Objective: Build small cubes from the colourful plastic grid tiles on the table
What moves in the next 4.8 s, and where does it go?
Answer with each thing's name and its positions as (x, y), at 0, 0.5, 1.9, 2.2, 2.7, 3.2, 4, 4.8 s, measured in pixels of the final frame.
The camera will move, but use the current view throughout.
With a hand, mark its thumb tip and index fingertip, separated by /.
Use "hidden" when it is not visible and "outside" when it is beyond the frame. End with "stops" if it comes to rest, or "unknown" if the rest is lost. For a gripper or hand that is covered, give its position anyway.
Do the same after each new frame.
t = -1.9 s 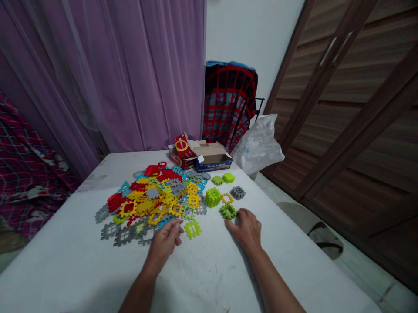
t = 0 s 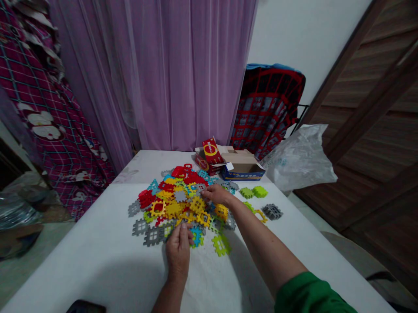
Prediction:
left hand: (185, 225)/(191, 229) (185, 224)/(192, 229) (188, 224)/(192, 229) (187, 224)/(193, 229) (187, 224)/(192, 230) (173, 226)/(183, 228) (147, 220)/(147, 213) (149, 220)/(148, 212)
right hand: (205, 191)/(205, 195) (216, 193)/(212, 191) (220, 226)/(216, 215) (209, 226)/(206, 212) (225, 188)/(223, 190) (169, 213)/(165, 197) (174, 196)/(170, 195) (162, 204)/(159, 199)

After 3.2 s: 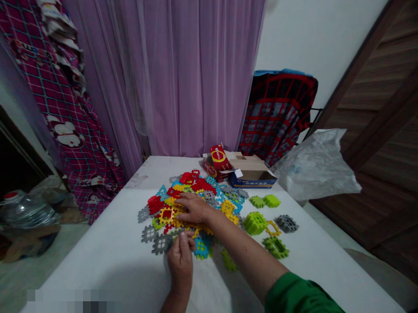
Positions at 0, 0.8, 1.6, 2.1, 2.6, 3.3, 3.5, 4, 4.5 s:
lime green four-hole grid tile: hidden (169, 201) (168, 203) (192, 211) (219, 243) (216, 238) (229, 226) (258, 218) (257, 219)
left hand: (182, 234)/(192, 237) (157, 226)/(156, 219) (158, 226)/(157, 218) (172, 225)/(172, 217) (214, 241)/(213, 241) (213, 241)/(207, 242) (211, 238)/(208, 236) stops
right hand: (178, 219)/(174, 203) (183, 202)/(178, 201) (171, 210)/(168, 205) (192, 205)/(191, 206) (221, 235)/(217, 227) (222, 254)/(218, 230) (235, 235)/(236, 220) (258, 222)/(265, 217) (258, 224)/(265, 220)

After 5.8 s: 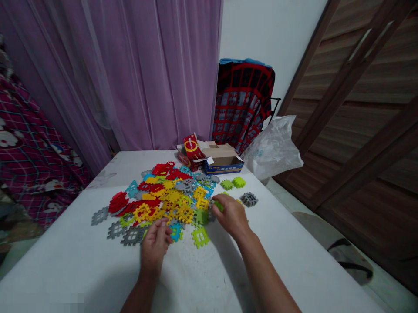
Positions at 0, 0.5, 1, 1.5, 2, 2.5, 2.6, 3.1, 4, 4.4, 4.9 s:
solid lime green tile: (201, 217) (200, 219) (184, 222) (191, 210) (237, 176) hidden hidden hidden hidden hidden hidden
left hand: (168, 221)/(167, 221) (170, 221)/(169, 222) (180, 225)/(176, 224) (171, 223)/(174, 223) (173, 224)/(176, 226) (175, 225)/(177, 228) stops
right hand: (214, 206)/(211, 201) (201, 228)/(200, 208) (189, 233)/(182, 208) (197, 221)/(196, 197) (227, 182)/(232, 175) (226, 185)/(231, 178) (226, 185)/(231, 179) (228, 189)/(221, 179) (236, 186)/(230, 185) (235, 188)/(230, 186) (232, 188)/(229, 184)

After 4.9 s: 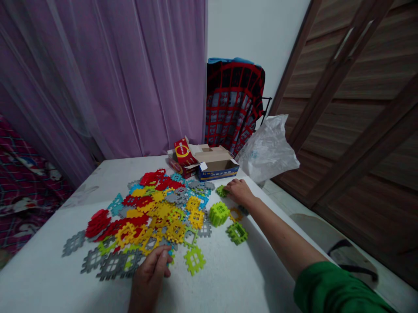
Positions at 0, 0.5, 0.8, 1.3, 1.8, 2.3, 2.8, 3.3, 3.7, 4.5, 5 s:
lime green open grid tile: (108, 245) (108, 245) (108, 245) (108, 245) (108, 245) (108, 245) (108, 245) (108, 245) (108, 245) (110, 248) (192, 246)
left hand: (165, 252)/(169, 250) (167, 252)/(169, 251) (166, 251)/(169, 251) (165, 250)/(168, 251) (163, 261)/(166, 256) (116, 272)/(113, 258) (136, 268)/(126, 254) (80, 278)/(95, 265) (101, 269)/(102, 256) (101, 249)/(108, 250) (183, 247)/(181, 245)
right hand: (228, 195)/(225, 191) (227, 195)/(224, 191) (227, 195)/(224, 191) (238, 195)/(230, 192) (213, 248)/(202, 245) (213, 247)/(203, 242) (210, 246)/(205, 238) (211, 246)/(206, 239) (211, 246)/(206, 238) (211, 245)/(206, 238) (204, 260)/(205, 237)

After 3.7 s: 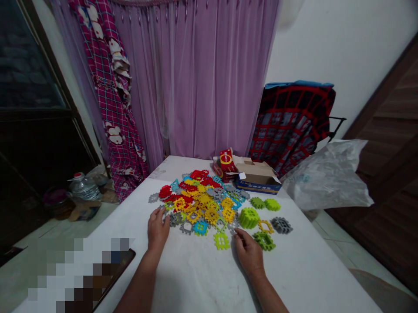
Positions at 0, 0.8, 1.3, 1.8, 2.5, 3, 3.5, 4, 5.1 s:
lime green open grid tile: (168, 206) (172, 206) (222, 229) (224, 232) (251, 213) stops
left hand: (166, 215)/(167, 210) (169, 203)/(171, 206) (216, 224)/(214, 225) (219, 226)/(217, 228) (218, 227)/(219, 235) (218, 228)/(219, 235) (218, 228)/(219, 235) (217, 227)/(219, 235) (213, 233)/(215, 243)
right hand: (237, 236)/(234, 231) (237, 235)/(234, 231) (229, 240)/(234, 225) (226, 242)/(231, 229) (254, 218)/(260, 215) (253, 218)/(260, 215) (254, 219)/(262, 213) (262, 227)/(261, 221) (243, 240)/(239, 238)

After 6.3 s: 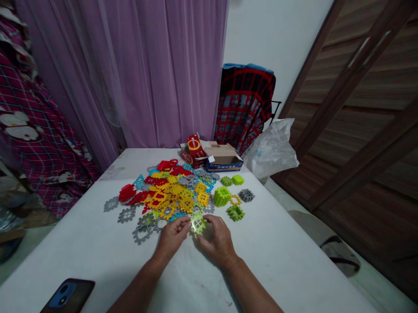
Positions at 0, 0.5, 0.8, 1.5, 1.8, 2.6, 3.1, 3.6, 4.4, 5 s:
lime green window grid tile: (198, 223) (225, 192) stops
right hand: (202, 234)/(204, 219) (226, 197)/(233, 187) (226, 197)/(231, 187) (235, 202)/(230, 200) (228, 205)/(223, 207) (216, 218)/(209, 215) (214, 210)/(209, 194) (209, 204)/(210, 189) (218, 194)/(227, 181) (220, 194)/(228, 180)

